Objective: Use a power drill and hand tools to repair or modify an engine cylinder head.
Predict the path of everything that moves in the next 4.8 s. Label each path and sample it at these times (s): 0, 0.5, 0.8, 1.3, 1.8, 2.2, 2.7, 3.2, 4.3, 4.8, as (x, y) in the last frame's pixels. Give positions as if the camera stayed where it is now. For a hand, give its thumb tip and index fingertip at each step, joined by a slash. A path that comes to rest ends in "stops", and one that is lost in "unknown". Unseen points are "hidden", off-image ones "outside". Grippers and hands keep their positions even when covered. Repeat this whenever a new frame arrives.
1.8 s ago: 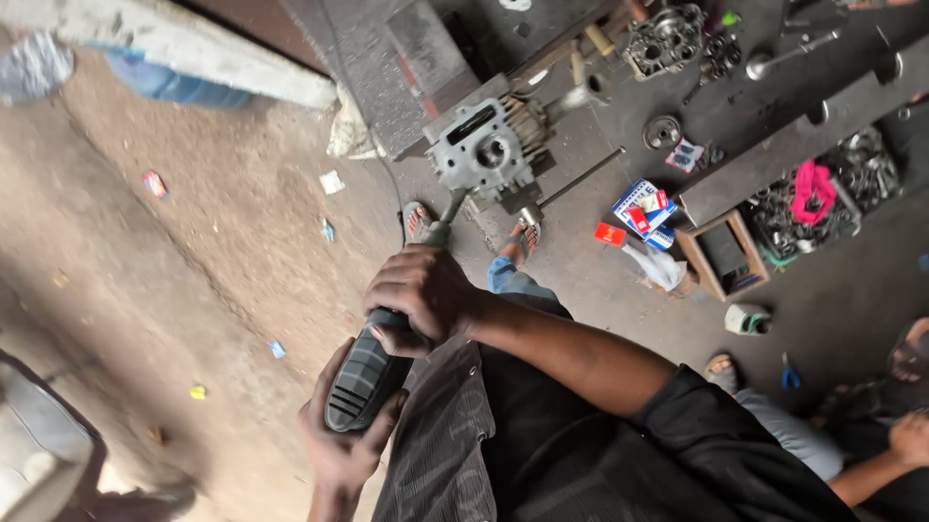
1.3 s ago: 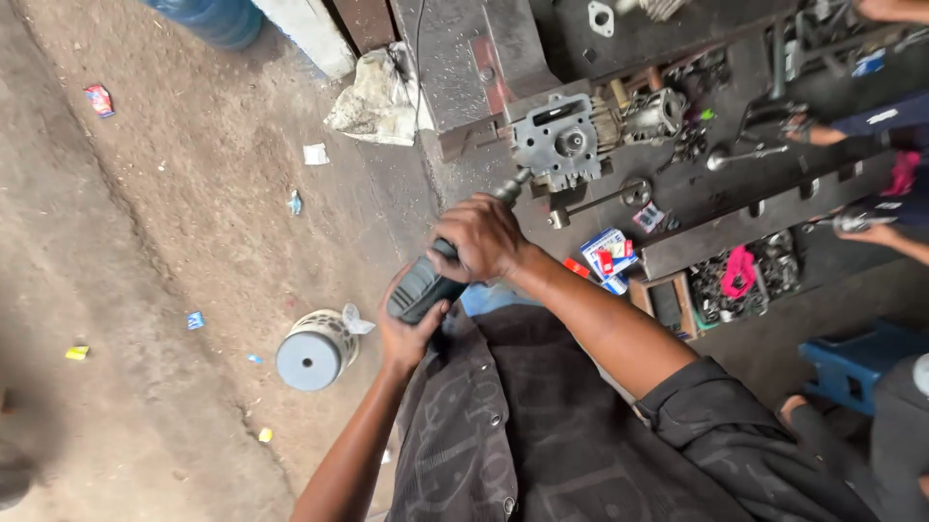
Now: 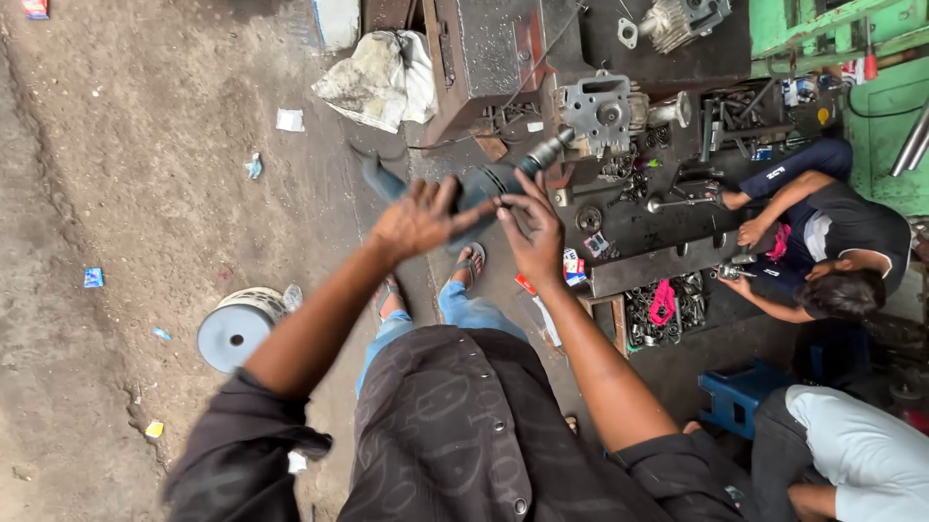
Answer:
teal corded power drill: (479, 196) (506, 170) (494, 195) (468, 200) (454, 177) (468, 223) (509, 247) (508, 248) (446, 184) (480, 230)
left hand: (452, 220)/(501, 202) (475, 198)/(533, 155) (458, 231)/(509, 162) (465, 235)/(467, 205) (455, 203)/(448, 184) (466, 249)/(471, 236) (485, 299)/(492, 236) (493, 286)/(529, 250) (403, 211)/(469, 184) (453, 311)/(471, 216)
right hand: (503, 212)/(502, 203) (546, 189)/(546, 172) (536, 198)/(536, 172) (482, 174)/(482, 152) (484, 151)/(480, 130) (483, 192)/(485, 183) (521, 214)/(553, 193) (526, 213)/(519, 199) (496, 140)/(479, 139) (502, 153)/(488, 167)

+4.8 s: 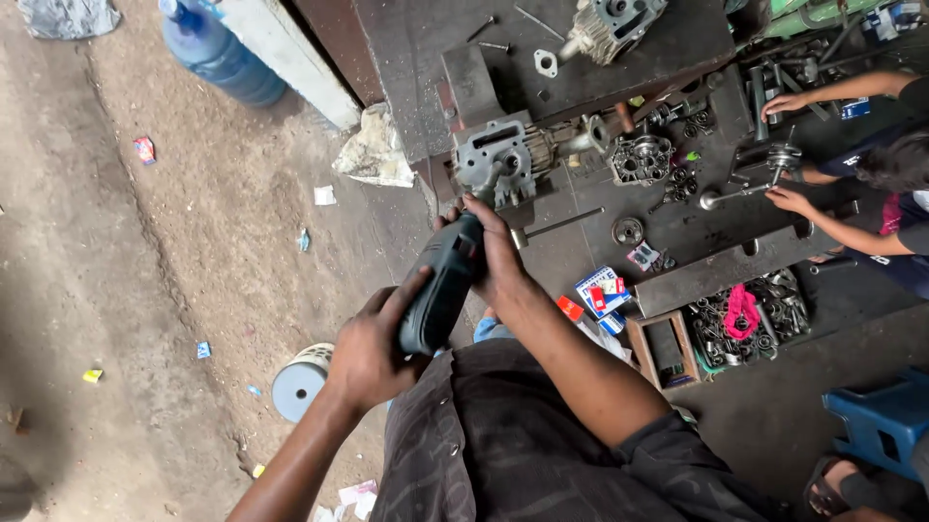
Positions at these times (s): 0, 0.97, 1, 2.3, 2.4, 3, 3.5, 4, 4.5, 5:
teal corded power drill: (447, 276) (513, 230) (515, 230) (449, 287) (444, 285) (429, 269) (478, 223) (450, 221) (445, 231) (402, 201)
left hand: (420, 359)/(423, 267) (516, 283)/(490, 193) (517, 286)/(491, 197) (451, 354)/(414, 281) (451, 353)/(412, 280) (403, 335)/(396, 255) (475, 267)/(477, 235) (461, 249)/(464, 242) (467, 247)/(466, 246) (399, 256)/(425, 240)
right hand: (468, 194)/(460, 209) (524, 166)/(461, 194) (526, 169)/(463, 197) (464, 219)/(438, 239) (462, 219)/(437, 240) (471, 196)/(467, 212) (504, 206)/(527, 181) (432, 220)/(445, 190) (430, 232)/(433, 206) (525, 130)/(477, 107)

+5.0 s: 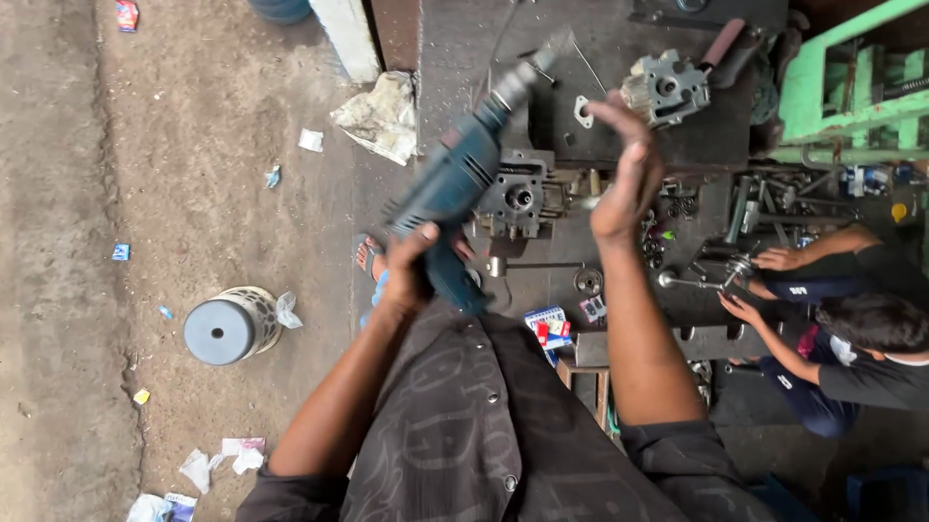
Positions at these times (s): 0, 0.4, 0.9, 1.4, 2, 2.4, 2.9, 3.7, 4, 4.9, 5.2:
teal corded power drill: (453, 181) (468, 225) (491, 223) (490, 220) (484, 236) (463, 243) (500, 251) (486, 161) (402, 90) (498, 12) outside
left hand: (435, 231)/(457, 226) (468, 245)/(477, 241) (487, 281)/(477, 210) (467, 258)/(507, 232) (461, 267)/(495, 231) (447, 269)/(480, 239) (478, 296)/(495, 235) (433, 201)/(458, 135) (368, 156)/(377, 99) (480, 15)/(476, 22) (479, 2)/outside
right hand: (623, 159)/(573, 122) (458, 233)/(459, 178) (512, 190)/(500, 167) (510, 195)/(508, 170) (474, 205)/(469, 192) (457, 208)/(453, 203) (509, 213)/(504, 200) (573, 117)/(560, 128) (469, 39)/(467, 53) (548, 315)/(547, 315) (503, 387)/(500, 387)

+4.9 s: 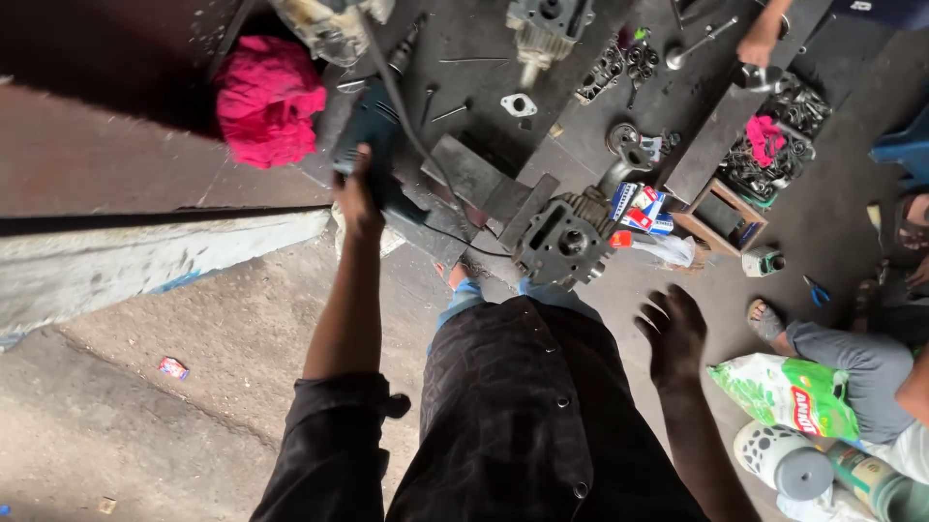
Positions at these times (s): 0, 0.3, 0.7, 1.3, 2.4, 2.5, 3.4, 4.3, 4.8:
teal corded power drill: (372, 133) (350, 114) stops
finned cylinder head with intake pipe: (566, 241) (566, 241) (566, 241) (566, 241) (566, 241) (566, 241) (566, 241) (586, 186) (580, 186)
steel vise handle: (590, 212) (590, 212) (590, 212) (590, 212) (590, 212) (590, 212) (590, 212) (547, 278) hidden
small dark engine valve: (427, 104) (427, 104) hidden hidden (541, 241) (541, 242) hidden hidden hidden
small dark engine valve: (450, 112) (450, 112) (450, 112) hidden (525, 245) (527, 245) hidden hidden hidden
left hand: (366, 154)/(365, 151) (351, 142)/(329, 131) (405, 96)/(399, 96) (419, 100)/(412, 94) (519, 236)/(513, 232) (521, 233)/(506, 231) (540, 266)/(543, 236) (585, 225)/(538, 154) (596, 230)/(545, 147)
right hand: (664, 298)/(658, 287) (674, 344)/(667, 338) (654, 413)/(650, 414) (653, 378)/(651, 377) (568, 253)/(568, 233) (566, 256)/(568, 233) (645, 200)/(650, 192) (551, 315)/(542, 307) (582, 249)/(574, 239)

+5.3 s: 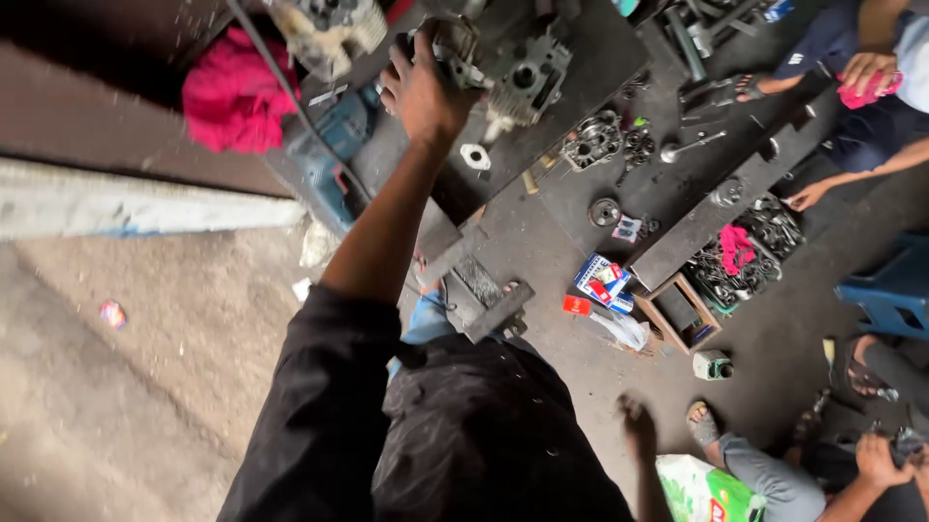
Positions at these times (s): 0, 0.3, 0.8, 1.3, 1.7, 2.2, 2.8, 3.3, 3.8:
finned cylinder head with intake pipe: (453, 55) (476, 58) (460, 82) stops
second finned cylinder head with intake pipe: (524, 80) (524, 80) (543, 121) (532, 136) (570, 129) (584, 188) (464, 301) (462, 310) (459, 323)
steel vise handle: hidden hidden hidden hidden hidden hidden (497, 327) (508, 342) (524, 363)
left hand: (483, 97)/(427, 26) (499, 106)/(456, 33) (532, 152)/(583, 109) (502, 148)/(571, 148) (539, 148)/(612, 118) (545, 236)/(591, 146) (472, 341)/(431, 257) (475, 349)/(437, 265) (477, 357)/(439, 276)
right hand: (639, 391)/(631, 383) (633, 404)/(627, 397) (648, 411)/(644, 407) (632, 457)/(630, 455) (606, 445)/(607, 447) (596, 419)/(601, 423) (485, 333)/(499, 296) (474, 355)/(453, 373) (537, 339)/(543, 348)

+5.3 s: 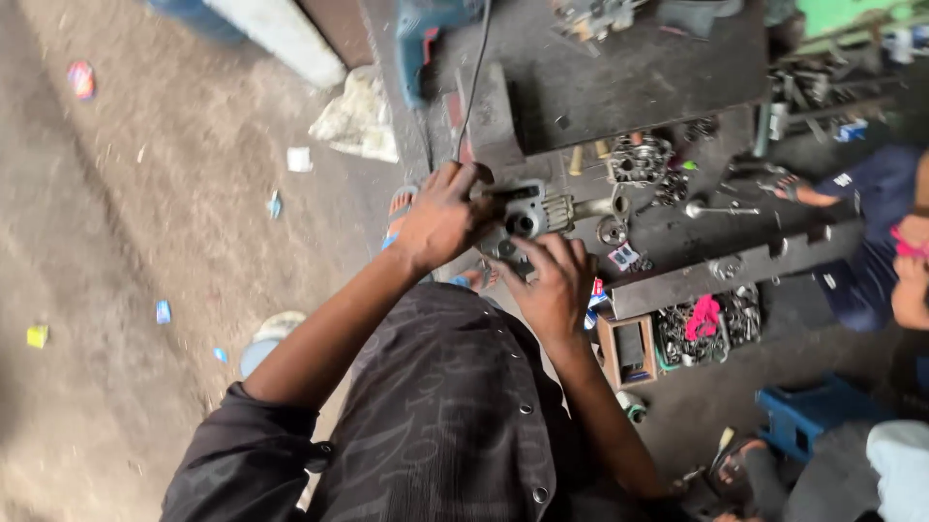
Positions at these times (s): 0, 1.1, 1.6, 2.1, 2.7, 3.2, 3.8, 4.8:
teal corded power drill: (424, 29) (424, 29) (424, 29) (447, 14) (312, 181) (377, 307) (390, 280) (391, 278)
left hand: (496, 226)/(493, 202) (552, 92)/(555, 84) (433, 116)/(429, 105) (456, 71)/outside (339, 221)/(288, 157) (354, 378)/(352, 296) (373, 338)/(366, 272) (376, 344)/(363, 269)
right hand: (496, 262)/(518, 239) (568, 371)/(570, 372) (559, 356)/(563, 356) (553, 372)/(557, 373) (442, 268)/(455, 235) (430, 236)/(415, 241) (446, 223)/(428, 228) (451, 224)/(425, 232)

